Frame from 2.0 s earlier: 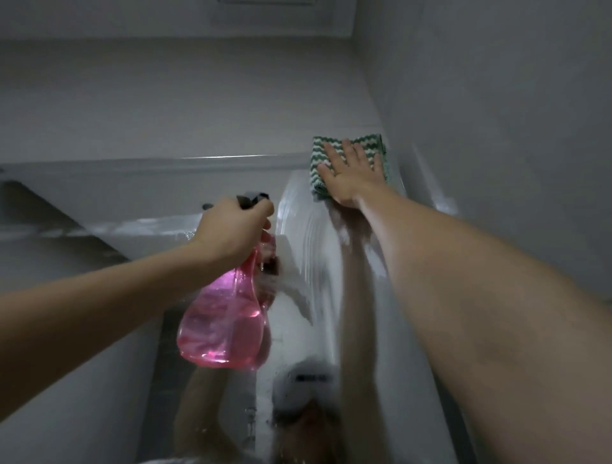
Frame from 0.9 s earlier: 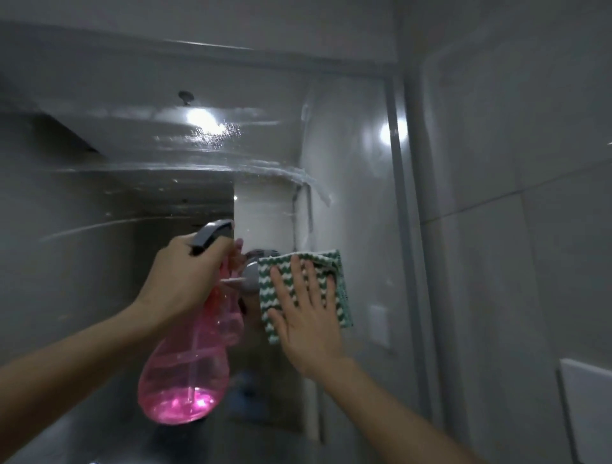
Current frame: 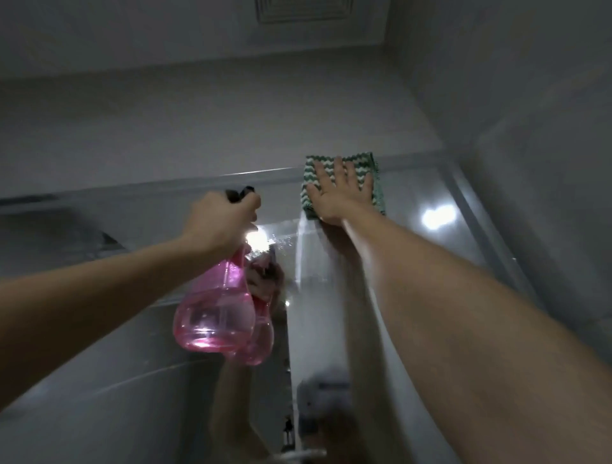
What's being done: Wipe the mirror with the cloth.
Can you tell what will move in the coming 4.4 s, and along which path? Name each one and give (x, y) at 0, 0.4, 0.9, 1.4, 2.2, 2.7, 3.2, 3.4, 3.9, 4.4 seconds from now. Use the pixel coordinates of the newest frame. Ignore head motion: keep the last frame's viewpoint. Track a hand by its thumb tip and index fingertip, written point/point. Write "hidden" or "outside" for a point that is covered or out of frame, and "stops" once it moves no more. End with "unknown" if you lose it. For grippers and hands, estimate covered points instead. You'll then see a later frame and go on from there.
pink spray bottle: (223, 279) (183, 278) (88, 411) outside (20, 327) (6, 324) outside outside outside outside
green and white zigzag cloth: (342, 186) (313, 192) (251, 336) (196, 451) (199, 210) (236, 194) (123, 342) (91, 418) (86, 304) (123, 208)
left hand: (257, 194)/(261, 216) (214, 196)/(219, 217) (141, 286)/(147, 318) (40, 374)/(44, 417) (57, 230)/(66, 254) (52, 229)/(58, 252) outside outside outside (5, 222)/(9, 243)
right hand: (310, 182)/(320, 158) (279, 188)/(286, 161) (206, 350)/(211, 300) outside/(167, 403) (164, 212)/(169, 187) (202, 191)/(213, 165) (73, 361)/(83, 312) (26, 456)/(63, 394) (38, 309)/(55, 266) (81, 209)/(96, 182)

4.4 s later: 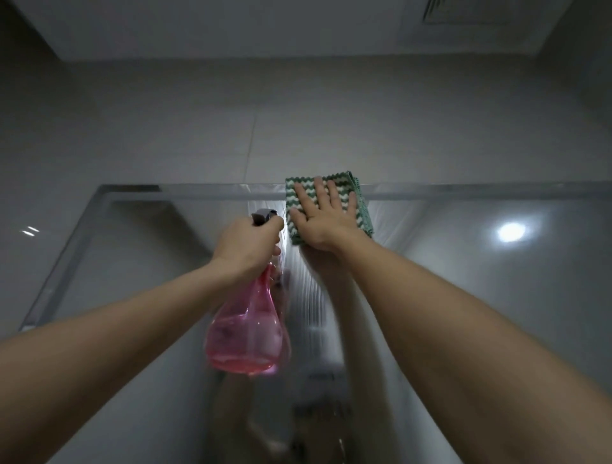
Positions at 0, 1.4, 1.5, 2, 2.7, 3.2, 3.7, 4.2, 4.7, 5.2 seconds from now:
pink spray bottle: (251, 301) outside outside outside outside outside (562, 373) (571, 293) (514, 294) outside
green and white zigzag cloth: (327, 208) outside outside outside outside outside outside outside (577, 212) outside
left hand: (278, 219)/(282, 240) outside outside outside outside outside (586, 283)/(582, 290) (600, 216)/(596, 236) (544, 214)/(533, 232) outside
right hand: (294, 205)/(299, 179) outside outside outside outside (602, 417)/(555, 364) (594, 254)/(581, 222) outside/(611, 184) (550, 213)/(539, 185) outside

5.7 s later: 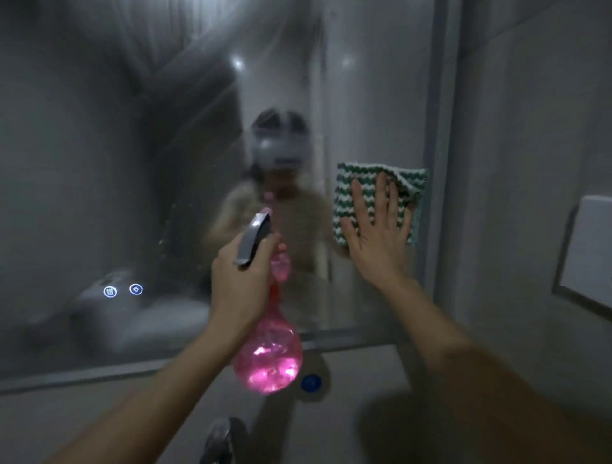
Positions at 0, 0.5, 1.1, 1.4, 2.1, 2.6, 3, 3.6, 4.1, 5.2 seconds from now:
pink spray bottle: (267, 314) (264, 403) (164, 379) (147, 400) (306, 400) (110, 458) outside outside outside outside
green and white zigzag cloth: (379, 205) (370, 304) (259, 272) (240, 288) (406, 316) (263, 331) (95, 350) outside outside outside
left hand: (274, 237)/(283, 248) (274, 328)/(282, 330) (178, 317)/(185, 321) (157, 340)/(168, 340) (317, 350)/(322, 343) (136, 376)/(139, 388) outside outside outside outside
right hand: (344, 217)/(357, 183) (340, 313)/(354, 282) (225, 284)/(238, 248) (218, 314)/(211, 283) (379, 326)/(386, 299) (228, 342)/(240, 311) (65, 367)/(64, 337) outside outside outside

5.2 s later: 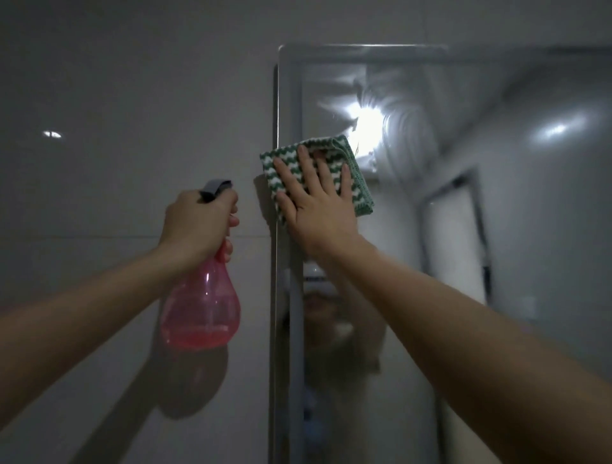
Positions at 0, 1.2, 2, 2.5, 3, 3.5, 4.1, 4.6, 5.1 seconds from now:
pink spray bottle: (205, 276) (220, 279) outside (410, 417) (402, 254) (367, 214) (532, 218) (595, 208) (496, 221)
green and white zigzag cloth: (317, 179) (377, 192) outside (493, 257) (471, 124) (431, 82) outside outside (591, 125)
left hand: (234, 190)/(240, 210) (252, 199)/(257, 213) (347, 453)/outside (422, 314)/(438, 335) (427, 169)/(436, 187) (398, 128)/(400, 152) (570, 125)/(565, 150) outside (531, 127)/(533, 150)
right hand: (281, 189)/(279, 153) (343, 211)/(342, 173) outside/(410, 446) (461, 266)/(462, 226) (439, 121)/(448, 86) (403, 80)/(406, 46) (595, 87)/(602, 55) outside (556, 123)/(569, 89)

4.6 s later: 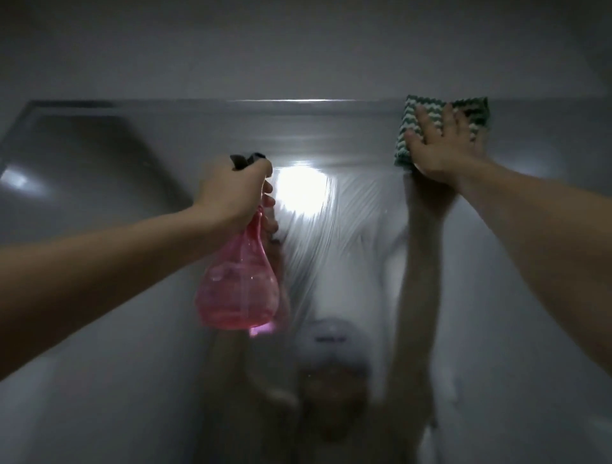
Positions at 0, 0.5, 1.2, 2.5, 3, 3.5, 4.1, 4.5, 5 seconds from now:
pink spray bottle: (242, 254) (48, 260) (117, 349) outside outside outside outside outside outside
green and white zigzag cloth: (442, 132) (294, 170) (329, 208) (147, 330) (383, 369) outside outside outside outside
left hand: (267, 165)/(274, 181) (99, 162)/(110, 185) (187, 244)/(193, 265) outside outside outside outside outside outside
right hand: (410, 133)/(423, 108) (253, 167)/(273, 136) (293, 219)/(291, 181) (96, 365)/(100, 317) (346, 404)/(332, 348) outside/(231, 448) outside outside outside

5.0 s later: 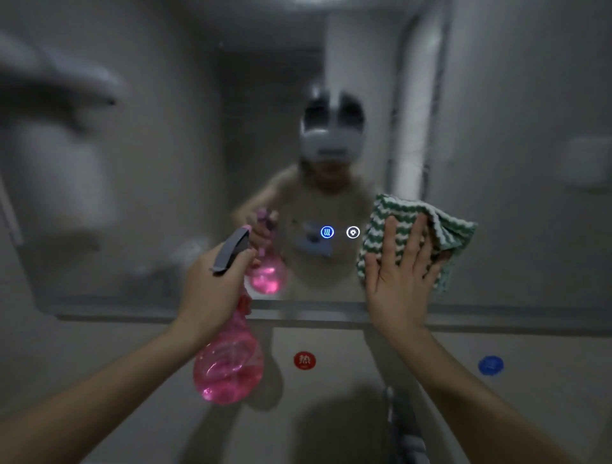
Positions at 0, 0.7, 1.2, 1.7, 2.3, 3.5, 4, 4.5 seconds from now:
pink spray bottle: (230, 327) (120, 330) (227, 324) (257, 320) (225, 296) (256, 396) (90, 392) (138, 394)
green and white zigzag cloth: (413, 244) (269, 249) (402, 208) (417, 216) (394, 168) (400, 293) (235, 284) (258, 275)
left hand: (248, 250)/(255, 264) (146, 256)/(156, 269) (242, 248)/(253, 264) (264, 248)/(271, 262) (242, 226)/(246, 241) (265, 327)/(272, 339) (117, 318)/(122, 327) (161, 320)/(168, 331)
right hand: (372, 248)/(396, 214) (245, 271)/(238, 240) (374, 230)/(367, 197) (374, 226)/(390, 190) (348, 183)/(367, 142) (362, 295)/(386, 268) (201, 295)/(214, 264) (239, 299)/(226, 271)

